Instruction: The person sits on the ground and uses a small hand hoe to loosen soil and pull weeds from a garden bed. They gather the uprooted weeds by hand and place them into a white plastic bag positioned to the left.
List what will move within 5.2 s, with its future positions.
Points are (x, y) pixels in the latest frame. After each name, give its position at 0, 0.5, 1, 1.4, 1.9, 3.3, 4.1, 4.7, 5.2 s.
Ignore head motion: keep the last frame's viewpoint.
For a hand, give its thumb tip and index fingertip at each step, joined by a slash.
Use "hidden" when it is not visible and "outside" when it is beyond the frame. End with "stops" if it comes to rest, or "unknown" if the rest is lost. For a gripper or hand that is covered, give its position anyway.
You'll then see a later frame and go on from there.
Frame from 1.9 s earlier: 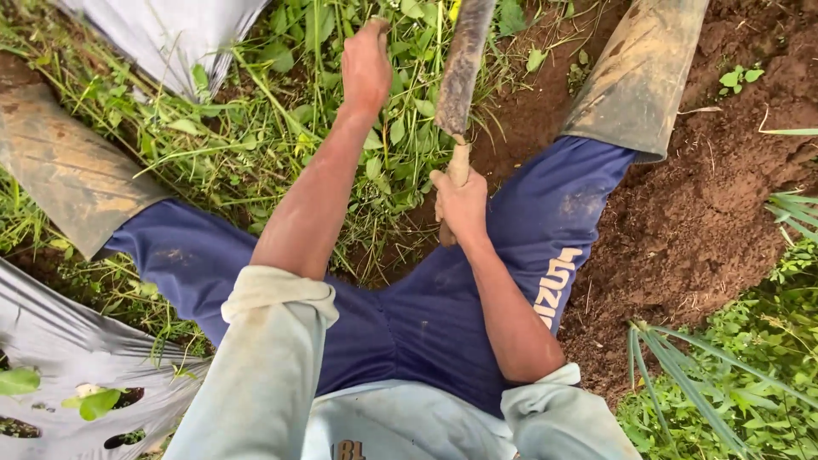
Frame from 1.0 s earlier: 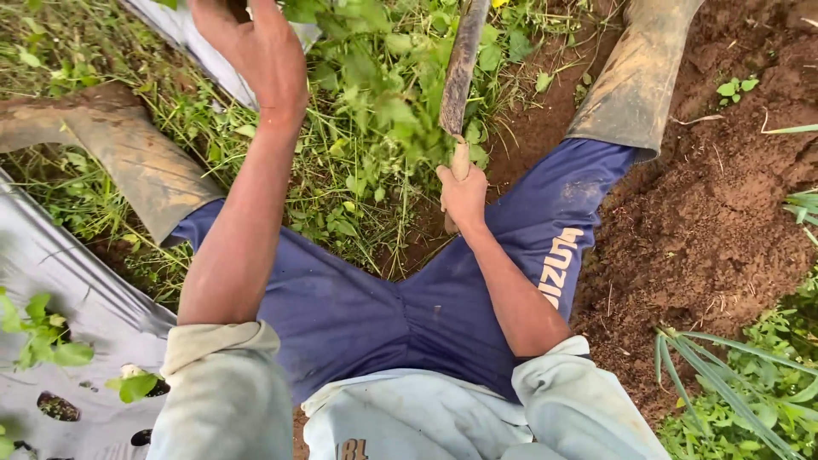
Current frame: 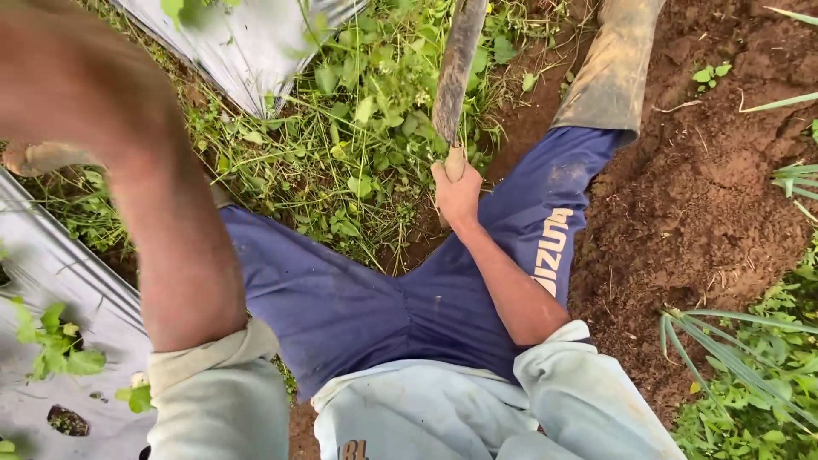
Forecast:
sickle with wooden handle: (447, 118) (446, 120) (407, 143) (410, 143) (412, 143) (385, 146) (371, 157) (350, 158) (352, 159)
long leafy weed stalk: (341, 45) (333, 58) (319, 113) (308, 127) (308, 127) (301, 94) (252, 77) (303, 95) (300, 108)
left hand: outside (320, 56)/(297, 51) (299, 126)/(287, 117) (244, 147)/(249, 135) (268, 159)/(266, 149) (243, 111)/(238, 97) (196, 92)/(187, 82) (289, 115)/(284, 113) (298, 141)/(295, 136)
right hand: (438, 163)/(444, 179) (438, 175)/(439, 177) (420, 193)/(423, 196) (423, 193)/(424, 197) (422, 191)/(425, 196) (414, 196)/(415, 199) (411, 206)/(409, 208) (393, 197)/(400, 196) (396, 199)/(402, 195)

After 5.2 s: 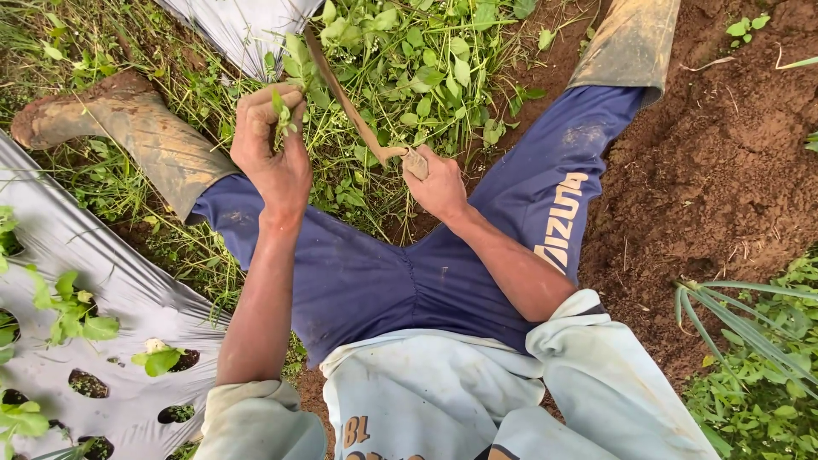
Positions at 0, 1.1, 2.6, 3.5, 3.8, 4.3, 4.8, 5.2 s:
sickle with wooden handle: (360, 125) (355, 133) (357, 149) (384, 131) (358, 139) (349, 150) (406, 106) (381, 129)
long leafy weed stalk: (300, 66) (289, 83) (325, 89) (336, 89) (332, 91) (333, 93) (321, 82) (315, 90)
left hand: (301, 104)/(296, 98) (285, 109)/(278, 105) (300, 107)/(296, 109) (312, 108)/(304, 111) (312, 108)/(309, 107) (305, 122)/(308, 122) (295, 122)/(291, 120) (292, 123)/(280, 124)
right hand: (408, 168)/(414, 163) (406, 169)/(412, 169) (402, 174)/(412, 186) (417, 160)/(422, 176) (404, 173)/(415, 181) (403, 179)/(412, 182) (428, 154)/(431, 167) (404, 168)/(404, 172)

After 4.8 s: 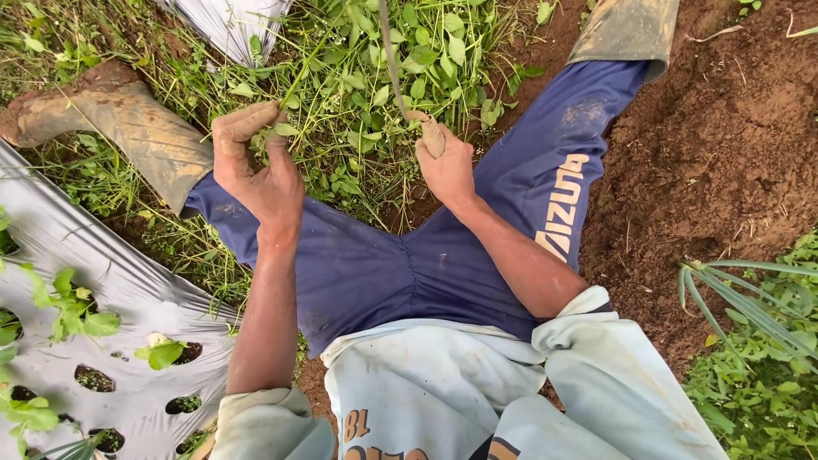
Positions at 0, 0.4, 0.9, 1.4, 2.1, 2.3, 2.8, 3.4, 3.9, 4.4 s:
sickle with wooden handle: (397, 92) (373, 117) (366, 118) (423, 77) (345, 152) (355, 131) (439, 74) (417, 87) (425, 79) (421, 87)
long leafy weed stalk: (304, 70) (298, 78) (284, 85) (289, 74) (263, 64) (269, 67) (275, 73) (286, 109) hidden hidden
left hand: (278, 114)/(274, 111) (274, 115)/(263, 116) (251, 117)/(249, 114) (223, 122)/(201, 126) (218, 109)/(195, 108) (230, 106)/(211, 108) (224, 115)/(205, 117) (239, 122)/(217, 137) (327, 129)/(311, 111) (349, 153)/(356, 156)
right hand: (423, 141)/(426, 155) (399, 156)/(399, 161) (410, 152)/(418, 159) (435, 136)/(434, 131) (406, 165)/(412, 161) (407, 161)/(413, 160) (440, 135)/(440, 140) (429, 142)/(428, 138) (436, 139)/(438, 143) (435, 118)/(436, 121)

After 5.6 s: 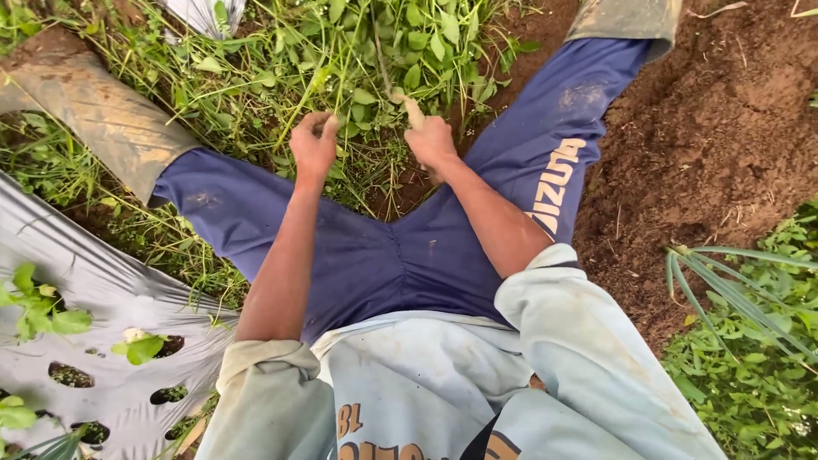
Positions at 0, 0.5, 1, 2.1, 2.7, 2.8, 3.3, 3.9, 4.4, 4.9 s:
sickle with wooden handle: (385, 77) (381, 66) (428, 50) (426, 68) (494, 21) (505, 17) (490, 11) (427, 36) (401, 55) (380, 66)
thin pale green weed stem: (340, 87) (334, 62) (297, 106) (268, 137) stops
bunch of leafy weeds: hidden hidden hidden hidden hidden hidden (366, 36) (267, 60) (326, 83) (362, 106)
left hand: (333, 119)/(331, 114) (334, 97)/(332, 97) (314, 108)/(313, 102) unknown
right hand: (415, 134)/(419, 130) (409, 131)/(411, 125) (423, 111)/(425, 108) (423, 122)/(425, 124) (455, 54)/(457, 61) (467, 49)/(469, 60) (461, 59)/(464, 66) (428, 103)/(426, 100) (405, 116)/(410, 119) (389, 124)/(390, 90)

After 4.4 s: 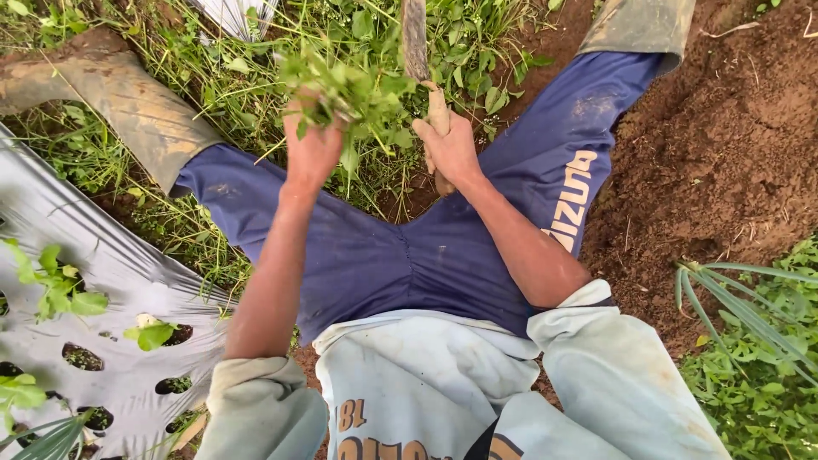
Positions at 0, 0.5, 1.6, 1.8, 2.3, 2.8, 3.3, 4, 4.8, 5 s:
sickle with wooden handle: (417, 66) (396, 76) (422, 64) (402, 73) (392, 81) (364, 92) (382, 91) (364, 96) (363, 108) (364, 99)
bunch of leafy weeds: (343, 92) (376, 114) (395, 102) (394, 106) (384, 71) (379, 62) (377, 55) stops
left hand: (337, 113)/(335, 98) (388, 131)/(369, 99) (391, 129)/(386, 114) (388, 97)/(385, 86) (323, 59)/(313, 54) (326, 60)/(322, 52) (322, 57)/(315, 52) (324, 60)/(321, 52) (324, 71)/(322, 64) (322, 71)/(320, 66)
right hand: (418, 126)/(423, 130) (402, 133)/(405, 100) (416, 124)/(419, 119) (408, 136)/(410, 125) (408, 133)/(405, 99) (400, 149)/(406, 144) (408, 148)/(407, 140) (404, 154)/(409, 146) stops

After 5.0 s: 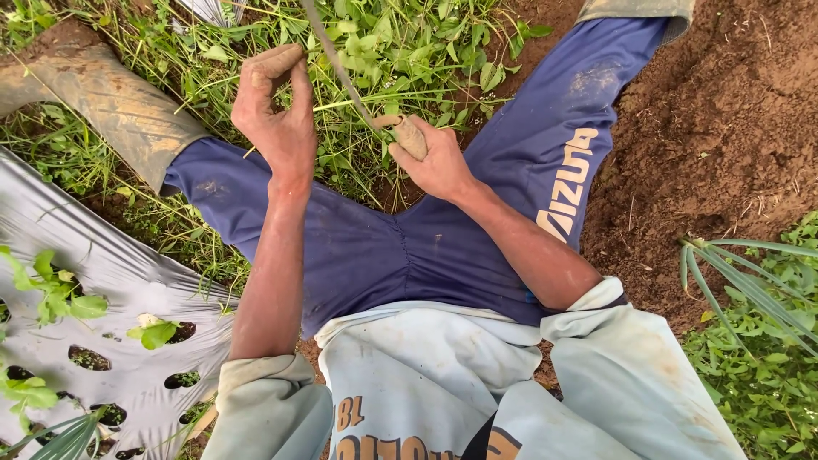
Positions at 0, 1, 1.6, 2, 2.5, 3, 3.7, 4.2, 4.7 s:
sickle with wooden handle: (349, 87) (416, 69) (420, 52) (417, 56) (381, 77) (438, 35) (469, 20) (438, 20) (359, 89)
bunch of leafy weeds: (351, 41) (294, 5) outside (289, 14) (329, 30) hidden hidden hidden hidden
left hand: (301, 59)/(298, 53) (241, 43)/(230, 35) (209, 41)/(192, 27) (292, 51)/(286, 43) (308, 70)/(305, 66) (326, 69)/(319, 57) outside outside (247, 53)/(251, 38)
right hand: (395, 150)/(396, 139) (419, 123)/(422, 99) (427, 121)/(431, 122) (429, 122)/(433, 118) (407, 137)/(413, 139) (431, 110)/(436, 114) (452, 89)/(456, 96) (437, 93)/(439, 101) (392, 130)/(407, 141)

